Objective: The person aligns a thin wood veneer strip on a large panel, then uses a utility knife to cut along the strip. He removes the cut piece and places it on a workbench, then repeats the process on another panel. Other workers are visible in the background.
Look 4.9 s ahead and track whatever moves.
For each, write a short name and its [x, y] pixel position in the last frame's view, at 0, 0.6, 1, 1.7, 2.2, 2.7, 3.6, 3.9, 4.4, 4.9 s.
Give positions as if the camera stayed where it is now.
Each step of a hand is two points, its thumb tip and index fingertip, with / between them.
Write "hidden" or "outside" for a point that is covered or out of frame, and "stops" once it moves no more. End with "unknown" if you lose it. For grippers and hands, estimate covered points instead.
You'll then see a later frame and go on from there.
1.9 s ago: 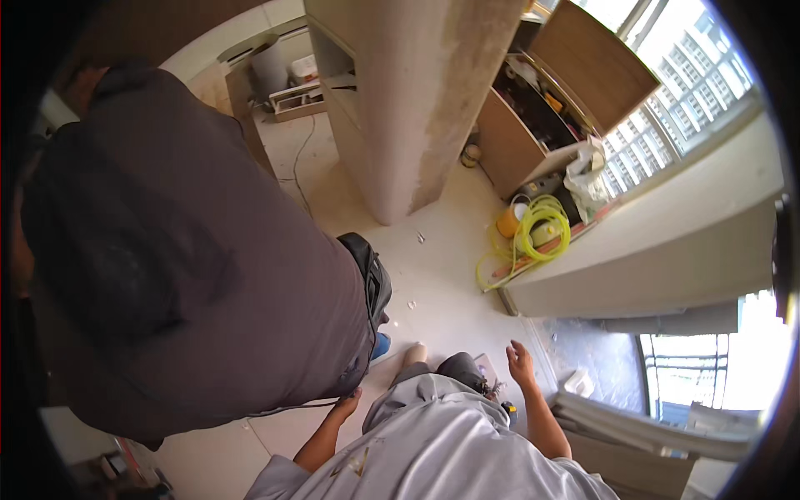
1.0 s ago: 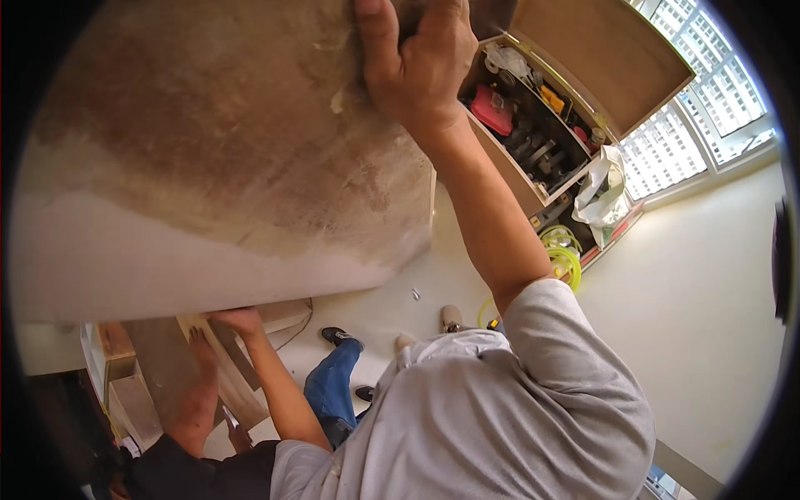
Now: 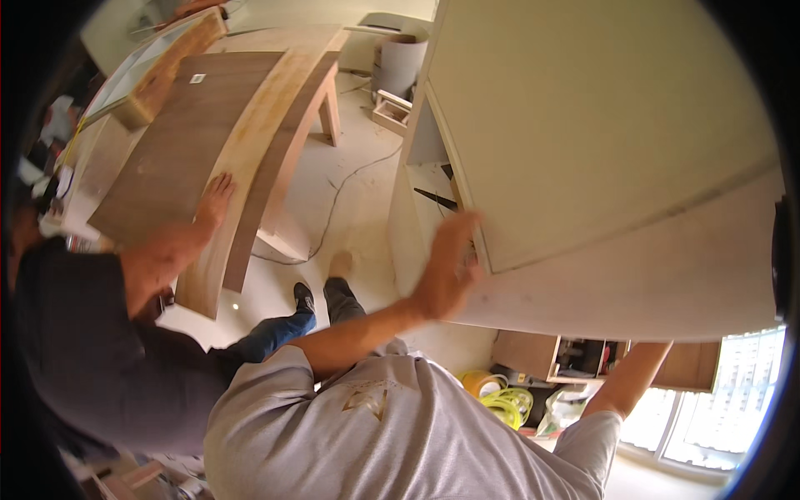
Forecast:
left hand: [483, 268]/[472, 213] [450, 79]/[447, 51] [453, 68]/[466, 40] [483, 59]/[499, 50] [320, 64]/[310, 61] [323, 64]/[315, 65] [335, 59]/[320, 62] [332, 61]/[317, 64] [331, 62]/[318, 67] [332, 62]/[315, 71]
right hand: [711, 269]/[716, 261] [608, 349]/[618, 359] [560, 277]/[572, 292] [517, 159]/[526, 167] [468, 83]/[477, 88] [299, 55]/[290, 55] [301, 56]/[297, 57] [306, 57]/[300, 56] [306, 62]/[296, 65] [306, 64]/[297, 69]

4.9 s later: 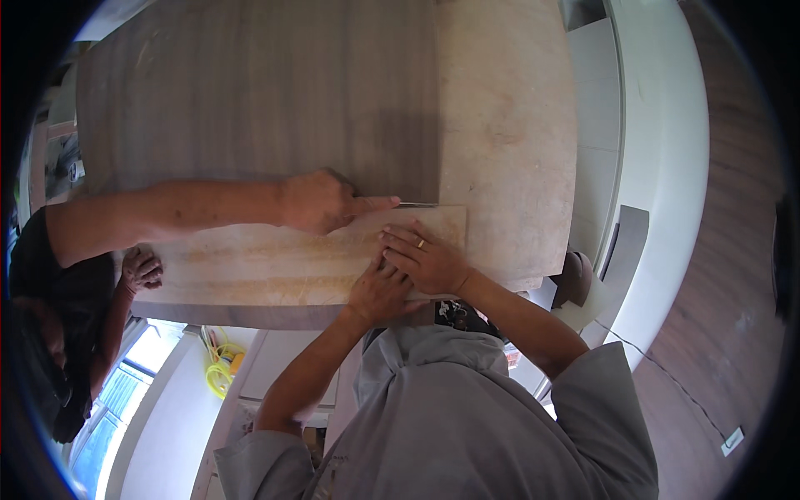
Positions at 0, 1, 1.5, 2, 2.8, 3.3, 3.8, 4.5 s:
left hand: [424, 302]/[417, 261] [434, 299]/[426, 263] [439, 301]/[435, 264] [428, 301]/[423, 265] [432, 295]/[429, 257] stops
right hand: [404, 266]/[390, 251] [414, 258]/[399, 247] [419, 256]/[404, 246] [410, 259]/[394, 246] [412, 252]/[397, 242] stops

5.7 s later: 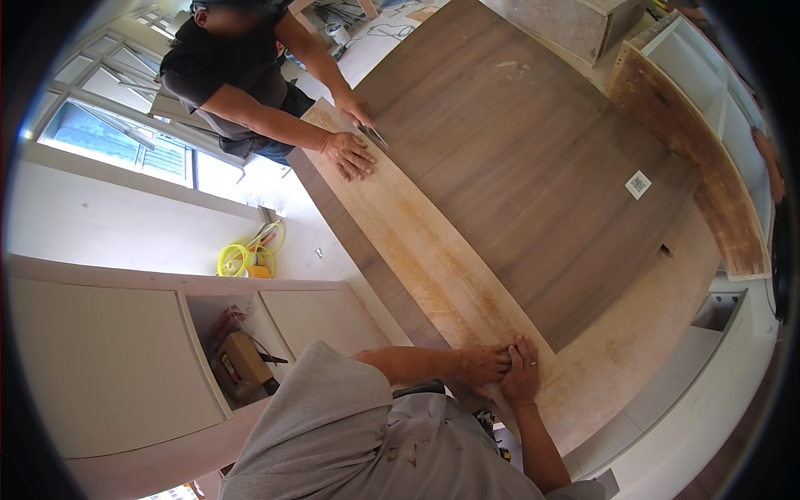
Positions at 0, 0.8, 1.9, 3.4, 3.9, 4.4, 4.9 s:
metal utility knife: [375, 135] [375, 135] [375, 135] [375, 135] [375, 135] [375, 135] [424, 125]
left hand: [487, 397]/[511, 377] [484, 396]/[501, 374] [488, 394]/[510, 373] [491, 393]/[514, 370] [492, 394]/[529, 375] stops
right hand: [511, 360]/[513, 348] [506, 364]/[512, 348] [510, 360]/[513, 346] [513, 359]/[516, 347] [454, 220]/[452, 202] [429, 192]/[425, 170] [440, 151]/[433, 148]

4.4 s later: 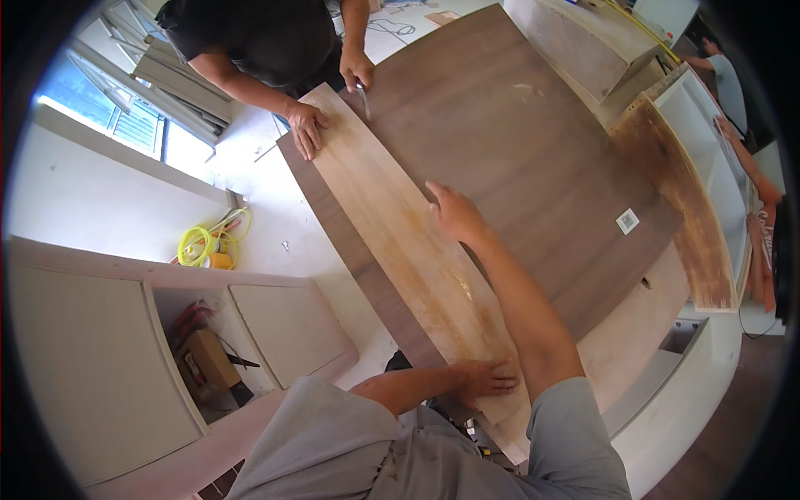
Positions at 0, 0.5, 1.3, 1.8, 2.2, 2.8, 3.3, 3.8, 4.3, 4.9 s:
metal utility knife: [364, 100] [438, 134] [506, 225] [517, 315] [514, 316] [525, 337] [564, 386] [543, 335] [527, 340] [524, 334]
right hand: [434, 203]/[433, 180] [450, 162]/[443, 158] [516, 244]/[516, 227] [524, 336]/[521, 317] [516, 344]/[515, 321] [523, 364]/[523, 341] [551, 410]/[553, 389] [540, 355]/[546, 337] [523, 355]/[525, 331] [526, 366]/[525, 341]

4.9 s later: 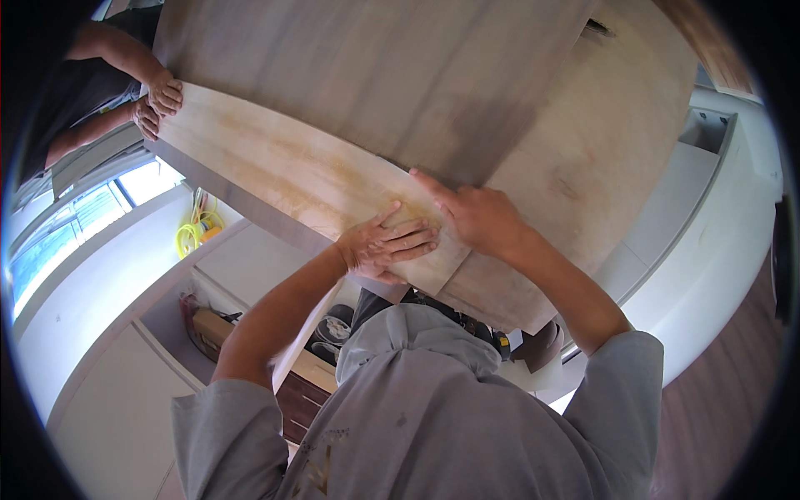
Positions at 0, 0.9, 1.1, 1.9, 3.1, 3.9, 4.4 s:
metal utility knife: [406, 169] [444, 189] [379, 152] [490, 220] [481, 150] [449, 157] [394, 203]
narrow brown veneer strip: [262, 215] [262, 215] [262, 215] [262, 215] [262, 215] [274, 199] [248, 174]
left hand: [401, 282]/[434, 246] [404, 281]/[439, 245] [403, 282]/[440, 247] [400, 281]/[435, 244] [423, 229]/[389, 179] [303, 225]/[311, 217] [305, 223]/[315, 215]
right hand: [446, 209]/[425, 174] [484, 231]/[464, 193] [428, 191]/[402, 158] [528, 257]/[506, 227] [501, 179]/[505, 154] [463, 184]/[473, 162] [430, 215]/[422, 189]

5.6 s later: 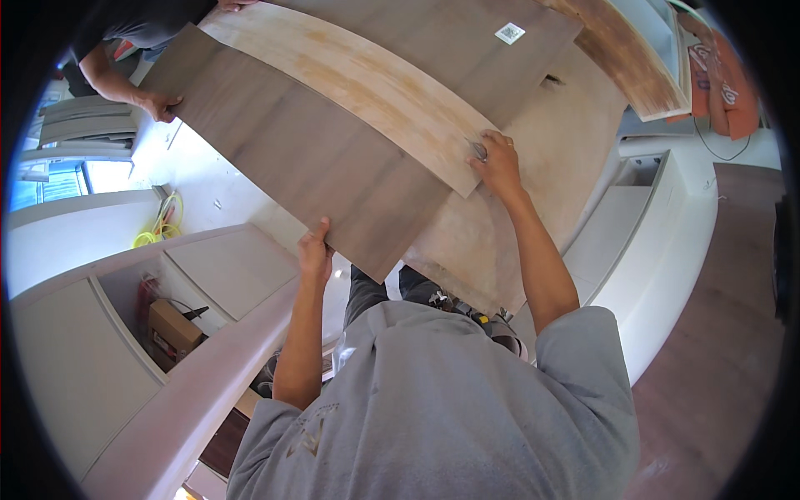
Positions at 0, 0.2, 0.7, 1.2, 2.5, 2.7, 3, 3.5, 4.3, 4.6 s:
light plywood straightedge strip: [356, 81] [356, 81] [356, 81] [356, 81] [356, 81] [356, 81] [356, 81] [356, 81] [321, 118] [309, 141]
metal utility knife: [476, 149] [471, 151] [454, 132] [522, 164] [511, 195] [509, 204] [511, 197] [505, 210] [522, 259] [521, 275]
narrow brown veneer strip: [300, 147] [300, 146] [261, 107] [289, 102] [346, 9] stops
left hand: [323, 216]/[330, 219] [319, 212]/[323, 221] [295, 168]/[302, 180] [331, 166]/[344, 166] [431, 115]/[426, 124] [352, 109]/[344, 101] [329, 101]/[325, 102] [325, 93]/[333, 96] [309, 139]/[317, 138] [299, 155]/[312, 155]
right hand: [472, 157]/[481, 146] [468, 162]/[478, 149] [466, 154]/[474, 139] [493, 175]/[495, 166] [479, 197]/[485, 201] [483, 203]/[486, 205] [484, 201]/[492, 203] [483, 203]/[482, 208] [496, 267]/[498, 268] [497, 286]/[501, 289]

